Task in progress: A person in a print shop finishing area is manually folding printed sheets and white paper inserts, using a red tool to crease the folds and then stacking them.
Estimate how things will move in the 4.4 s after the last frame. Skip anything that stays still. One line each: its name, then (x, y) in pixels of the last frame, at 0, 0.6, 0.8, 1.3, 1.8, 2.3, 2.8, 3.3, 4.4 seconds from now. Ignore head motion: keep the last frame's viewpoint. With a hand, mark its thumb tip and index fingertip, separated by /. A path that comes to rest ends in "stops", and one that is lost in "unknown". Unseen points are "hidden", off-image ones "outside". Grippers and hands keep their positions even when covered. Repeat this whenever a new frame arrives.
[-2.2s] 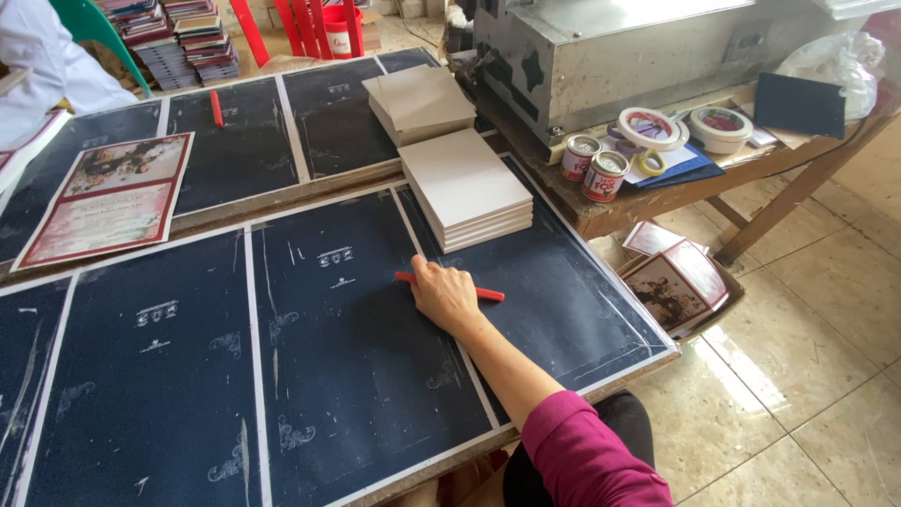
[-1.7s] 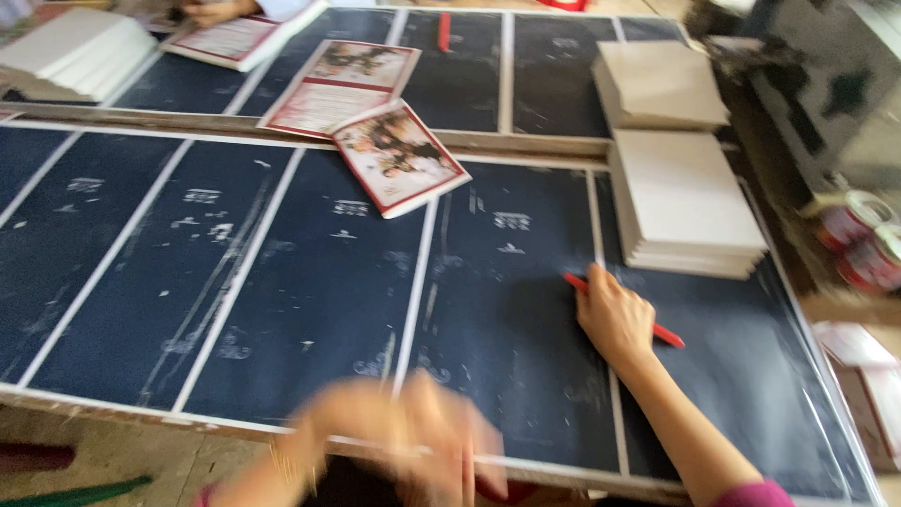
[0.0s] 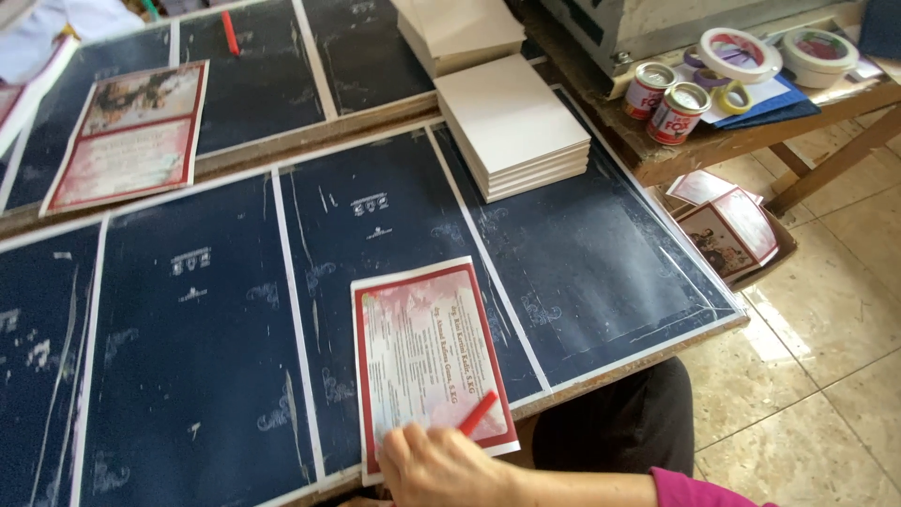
red creasing tool: (465, 427) (475, 474) (481, 453) (483, 434) (656, 246) (616, 121) (598, 182) (547, 360) hidden
red-bordered printed invitation: (429, 363) (423, 374) (423, 358) (422, 339) (435, 311) (441, 328) (426, 339) (479, 332) (450, 392)
white paper insert: (510, 113) (510, 113) (510, 113) (510, 113) (510, 113) (514, 108) (462, 152) (404, 331) (405, 399)
right hand: (377, 473)/(396, 451) (423, 485)/(425, 478) (435, 472)/(429, 468) (465, 431)/(463, 428) (640, 254)/(645, 262) (557, 131)/(602, 122) (553, 179)/(558, 161) (488, 376)/(499, 358) unknown

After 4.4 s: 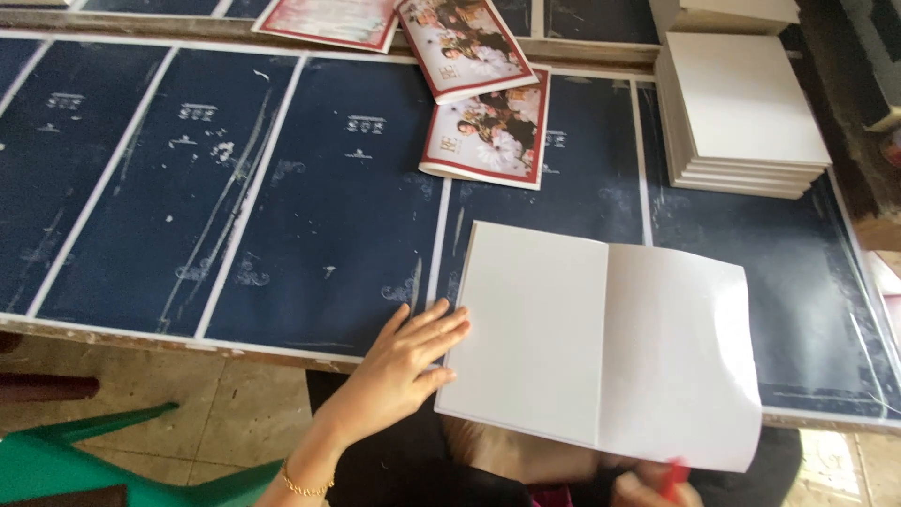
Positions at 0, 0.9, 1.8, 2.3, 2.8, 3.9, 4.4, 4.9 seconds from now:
red creasing tool: hidden (678, 361) (671, 227) (633, 246) (468, 174) (554, 402) (845, 384) (834, 140)
red-bordered printed invitation: (602, 345) (589, 280) (592, 281) (589, 316) (332, 262) (323, 262) stops
red-bordered printed invitation: (487, 134) (487, 134) (487, 134) (487, 134) (498, 134) (563, 290) (617, 258) (616, 296)
left hand: (456, 372)/(474, 320) (526, 342)/(533, 294) (533, 341)/(539, 290) (540, 294)/(527, 272) (291, 245)/(241, 192) (511, 342)/(526, 328) (471, 328)/(466, 289) (472, 346)/(479, 307)

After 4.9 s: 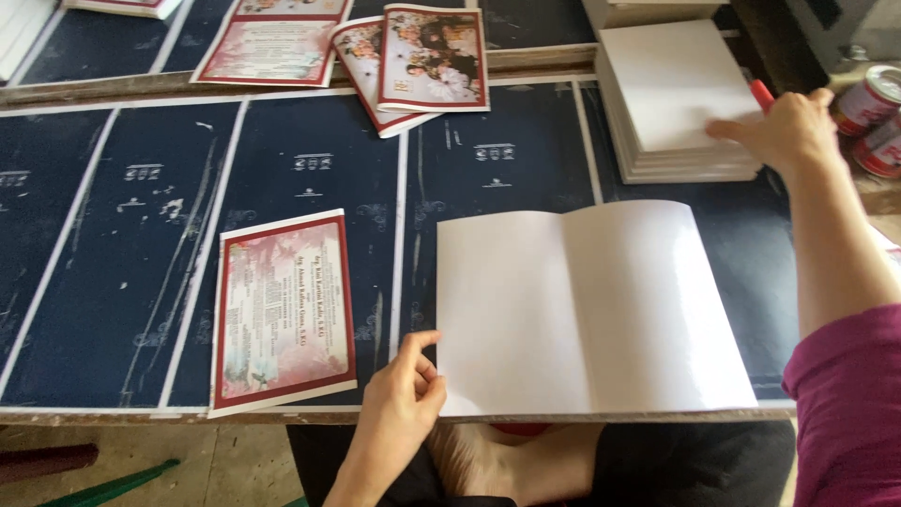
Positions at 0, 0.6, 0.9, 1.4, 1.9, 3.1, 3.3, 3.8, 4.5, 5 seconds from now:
red creasing tool: (781, 120) (706, 301) (646, 373) (644, 371) (645, 372) (633, 376) (634, 374) (588, 369) (612, 373) (619, 304)
red-bordered printed invitation: (580, 310) (581, 359) (610, 318) (578, 315) (571, 318) (541, 293) stops
white paper insert: (680, 85) (535, 204) (501, 313) (499, 322) (488, 331) hidden hidden hidden hidden hidden
left hand: (440, 382)/(443, 339) (447, 337)/(442, 290) (429, 366)/(424, 314) (438, 359)/(430, 308) (454, 387)/(444, 324) (484, 361)/(484, 304) (484, 368)/(483, 310) (486, 367)/(480, 301) (489, 363)/(485, 309) (484, 348)/(486, 281)
right hand: (709, 124)/(786, 116) (657, 291)/(664, 263) (584, 379)/(601, 360) (581, 379)/(603, 358) (582, 376)/(574, 338) (562, 384)/(555, 336) (563, 386)/(557, 338) (550, 363)/(520, 333) (571, 360)/(556, 354) (575, 285)/(571, 292)

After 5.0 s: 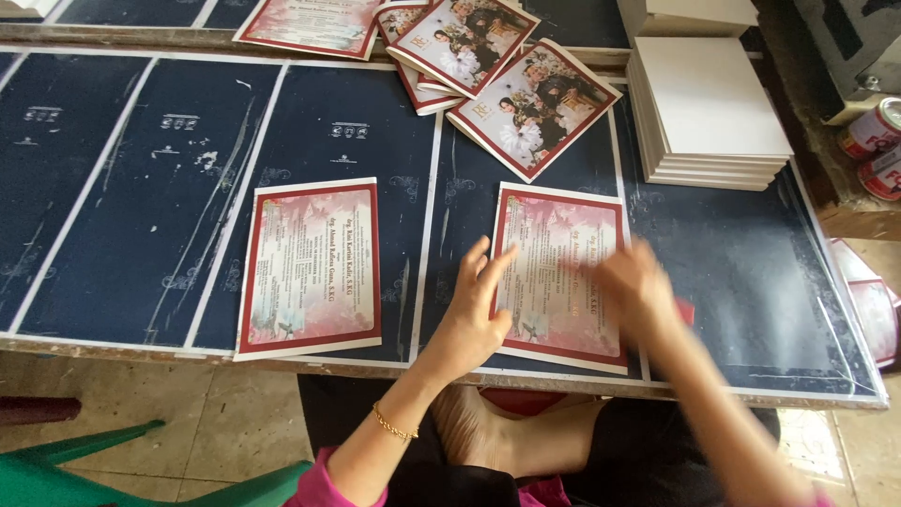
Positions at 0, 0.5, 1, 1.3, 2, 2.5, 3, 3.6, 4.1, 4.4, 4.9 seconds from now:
red creasing tool: (633, 289) (592, 258) (572, 286) (651, 415) (584, 394) (584, 354) (797, 349) (801, 150) (784, 187) (646, 322) (642, 327)
red-bordered printed invitation: (560, 276) (436, 237) (315, 261) stops
red-bordered printed invitation: (535, 110) (535, 110) (503, 217) (598, 328) (555, 282) (559, 273) (610, 265) (594, 275) (590, 273) (626, 272) (587, 274)
white paper insert: (710, 96) (710, 96) (710, 96) (710, 96) (710, 96) (710, 96) (710, 96) (703, 94) (663, 114) (531, 247) (520, 273)
left hand: (507, 316)/(514, 253) (364, 260)/(365, 226) (338, 266)/(329, 233) (428, 287)/(429, 255) (491, 323)/(503, 304) (508, 332)/(513, 300) (472, 324)/(474, 283) (450, 325)/(454, 278) (466, 288)/(463, 246) (457, 305)/(456, 259) (455, 318)/(458, 273)
right hand: (593, 268)/(589, 275) (553, 243)/(554, 239) (502, 297)/(520, 280) (558, 409)/(607, 358) (562, 373)/(551, 338) (541, 362)/(572, 374) (737, 316)/(765, 342) (738, 134)/(801, 136) (722, 185)/(745, 167) (590, 321)/(608, 312) (583, 331)/(601, 316)

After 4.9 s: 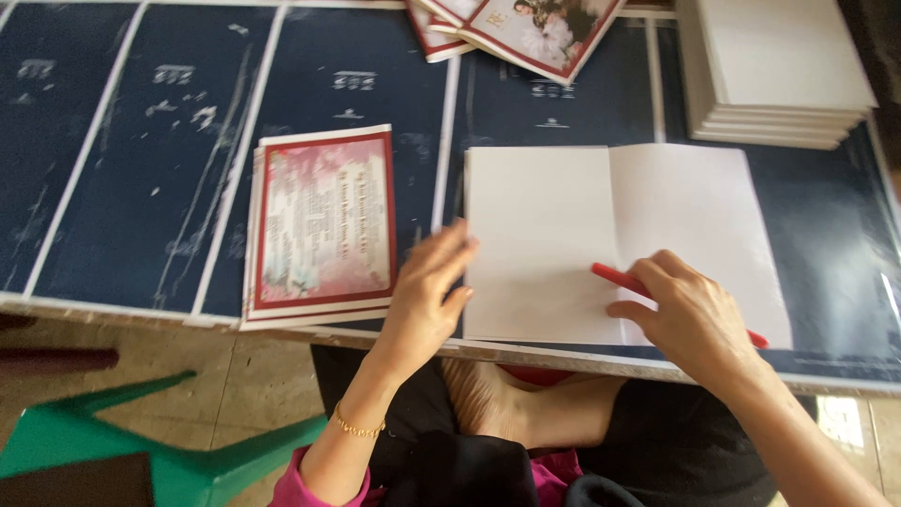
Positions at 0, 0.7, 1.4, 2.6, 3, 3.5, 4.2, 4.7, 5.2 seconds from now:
red creasing tool: (679, 304) (668, 330) (679, 344) (657, 248) (628, 344) (518, 71) (506, 37) (771, 43) (648, 180)
red-bordered printed invitation: (619, 245) (617, 252) (583, 230) (584, 242) (596, 231) (339, 232) (334, 232) stops
red-bordered printed invitation: (434, 35) (434, 35) (434, 35) (434, 35) (434, 35) (434, 35) outside outside (631, 115)
red-bordered printed invitation: hidden hidden hidden hidden hidden hidden outside outside (602, 104)
red-bordered printed invitation: (450, 8) (450, 8) (450, 8) (450, 8) (450, 8) (450, 8) outside (571, 52) (497, 205)
red-bordered printed invitation: (542, 28) (542, 28) (542, 28) (542, 28) (542, 28) outside outside outside (654, 34)
left hand: (470, 289)/(474, 242) (480, 323)/(479, 260) (500, 264)/(511, 233) (516, 309)/(519, 252) (546, 270)/(543, 243) (279, 239)/(252, 202) (316, 256)/(314, 221) (395, 257)/(403, 222) (494, 267)/(469, 232)
right hand: (610, 307)/(632, 290) (619, 338)/(618, 327) (626, 328)/(615, 290) (620, 233)/(598, 233) (591, 330)/(577, 325) (467, 84)/(488, 50) (477, 45)/(491, 38) (735, 34)/(756, 53) (577, 177)/(608, 161)

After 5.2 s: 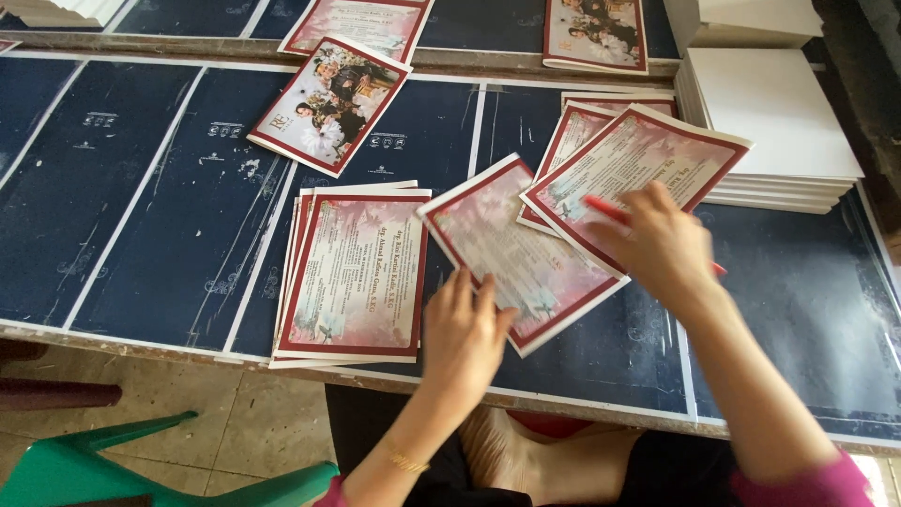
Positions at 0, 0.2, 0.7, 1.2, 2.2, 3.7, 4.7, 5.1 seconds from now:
red creasing tool: (655, 235) (619, 267) (668, 393) (648, 375) outside (701, 390) (690, 493) (696, 426)
red-bordered printed invitation: (638, 177) (623, 196) (615, 301) (622, 307) (674, 322) (698, 331) (644, 332) (643, 310)
red-bordered printed invitation: (518, 253) (504, 236) (493, 154) (484, 171) stops
white paper insert: (771, 113) (771, 113) (771, 113) (771, 113) (771, 113) (568, 307) (567, 320) (577, 297)
left hand: (512, 311)/(488, 278) (521, 304)/(494, 258) (489, 208)/(493, 180) (544, 337)/(535, 308) (504, 368)/(508, 326) (499, 362)/(502, 327) (510, 395)/(510, 323) (537, 358)/(543, 306)
right hand: (589, 230)/(617, 217) (558, 273)/(585, 253) (617, 392)/(627, 386) (630, 379)/(651, 383) (864, 304)/(884, 314) (644, 388)/(664, 378) (660, 464)/(645, 466) (682, 426)/(656, 396)

